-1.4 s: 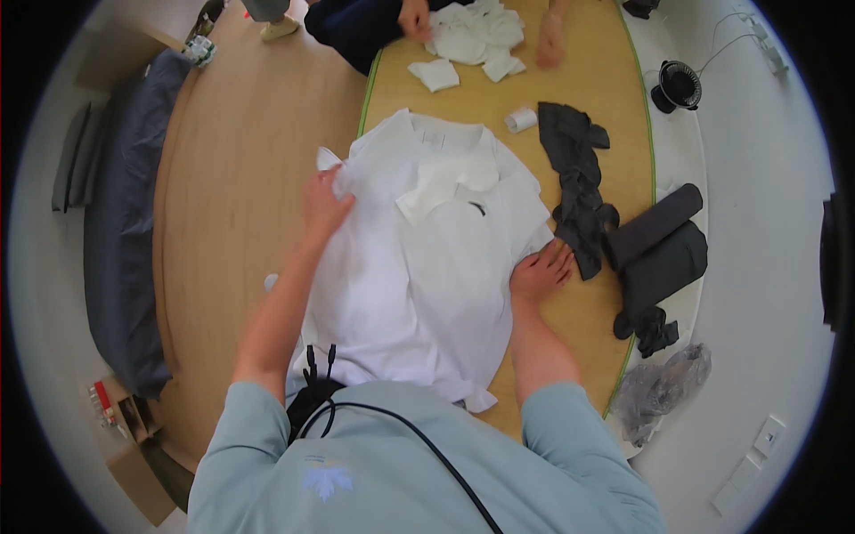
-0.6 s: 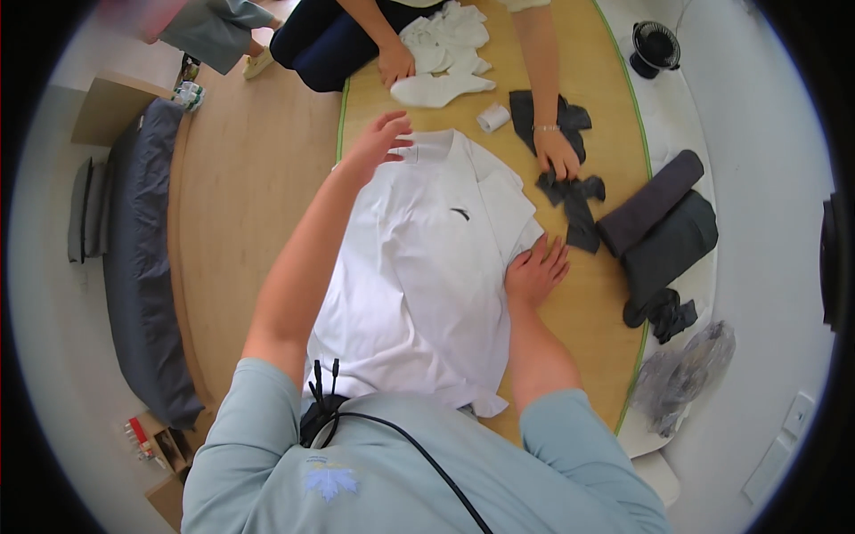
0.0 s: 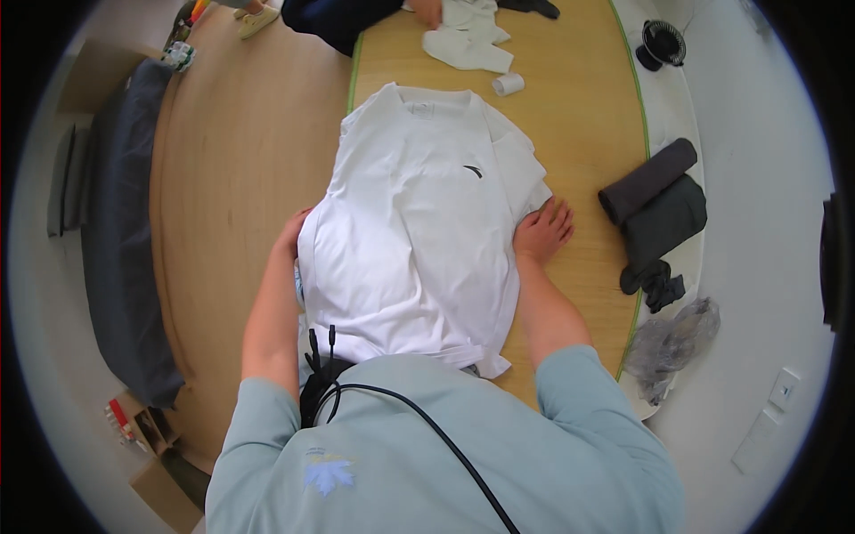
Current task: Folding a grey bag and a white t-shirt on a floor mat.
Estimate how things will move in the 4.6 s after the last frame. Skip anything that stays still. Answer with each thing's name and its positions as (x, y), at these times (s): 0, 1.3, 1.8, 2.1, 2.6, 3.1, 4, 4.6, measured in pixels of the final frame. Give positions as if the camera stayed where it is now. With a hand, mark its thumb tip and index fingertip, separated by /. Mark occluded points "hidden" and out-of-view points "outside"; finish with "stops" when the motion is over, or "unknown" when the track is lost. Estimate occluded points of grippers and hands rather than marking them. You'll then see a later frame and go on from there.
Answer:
white t-shirt: (421, 230) (443, 223) (463, 220) (451, 224) (438, 247) (437, 241) (446, 245) (445, 191)
left hand: (317, 209)/(326, 212) (319, 218)/(321, 207) (350, 236)/(350, 220) (342, 250)/(333, 226) (312, 325)/(311, 304) (319, 305)/(323, 298) (428, 193)/(413, 155) (433, 100)/(412, 67)
right hand: (540, 212)/(554, 197) (588, 221)/(588, 219) (575, 260)/(565, 258) (583, 272)/(579, 274) (498, 347)/(499, 349) (505, 249)/(510, 241) (497, 191)/(518, 166) (504, 99)/(521, 84)

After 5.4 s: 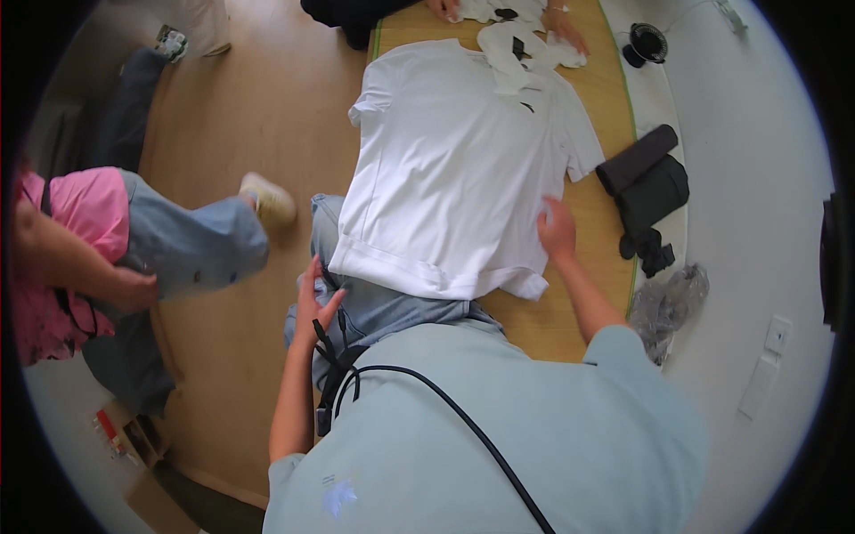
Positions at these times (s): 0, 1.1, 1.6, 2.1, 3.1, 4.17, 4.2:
white t-shirt: (454, 171) (464, 168) (465, 182) (472, 174) (450, 177) (468, 169) (466, 168)
left hand: (344, 291)/(322, 260) (351, 260)/(349, 250) (339, 275)/(338, 286) (324, 190)/(327, 192) (324, 111)/(325, 111) (375, 104)/(372, 108) (383, 108)/(379, 110)
right hand: (545, 212)/(547, 198) (541, 297)/(539, 289) (570, 246)/(568, 239) (577, 196)/(594, 193) stops

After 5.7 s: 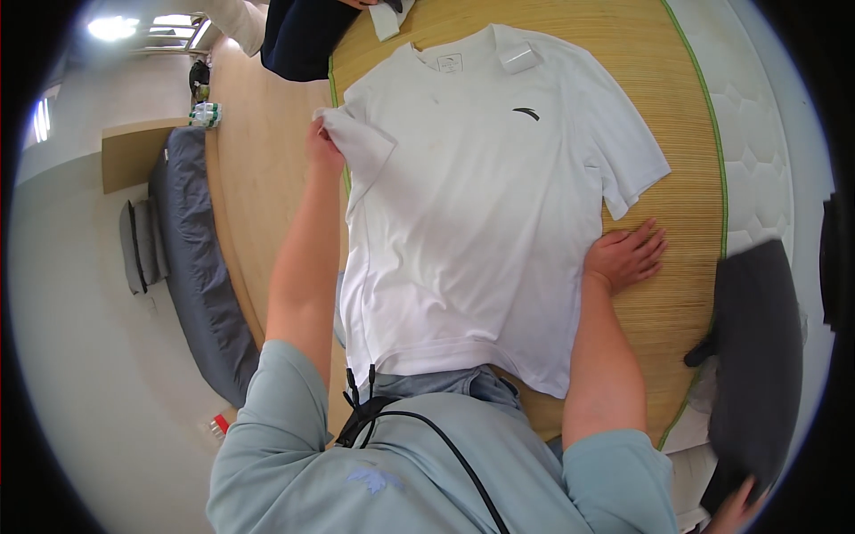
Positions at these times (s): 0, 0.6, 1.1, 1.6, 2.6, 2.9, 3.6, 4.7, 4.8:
rolled white sock: (517, 57) (517, 57) (517, 57) (517, 57) (503, 27) outside stops
bunch of dark grey socks: (699, 352) (699, 352) (699, 352) (699, 352) (699, 352) (699, 352) (752, 297) outside outside
left hand: (320, 117)/(330, 112) (376, 158)/(345, 150) (325, 181)/(337, 177) (401, 177)/(392, 151) (521, 70)/(520, 36) (528, 187)/(544, 160) (278, 357)/(280, 352) (295, 346)/(298, 338) (283, 333)/(287, 324)

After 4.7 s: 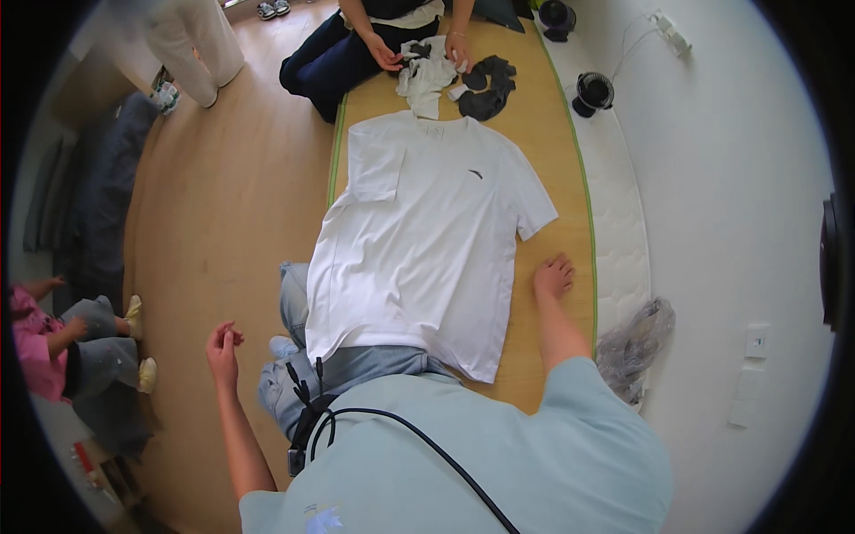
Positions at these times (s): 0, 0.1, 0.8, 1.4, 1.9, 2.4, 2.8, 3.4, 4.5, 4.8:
white t-shirt: (421, 240) (421, 240) (423, 231) (429, 237) (428, 239) (439, 230) (421, 241) (420, 250) (408, 222) (432, 211)
left hand: (231, 331)/(235, 324) (239, 301)/(245, 293) (538, 232)/(534, 218) (495, 156)/(495, 163) (484, 204)/(482, 175) (405, 269)/(409, 251) (303, 344)/(327, 325) (306, 303)/(312, 294) (292, 260)/(300, 256) (327, 246)/(331, 242)
right hand: (548, 257)/(559, 249) (551, 266)/(564, 259) (542, 268)/(558, 257) (544, 266)/(559, 255) (546, 267)/(562, 256) (545, 266)/(560, 254) (552, 270)/(566, 259) (500, 357)/(505, 351) (568, 289)/(564, 283) (597, 276)/(586, 269)

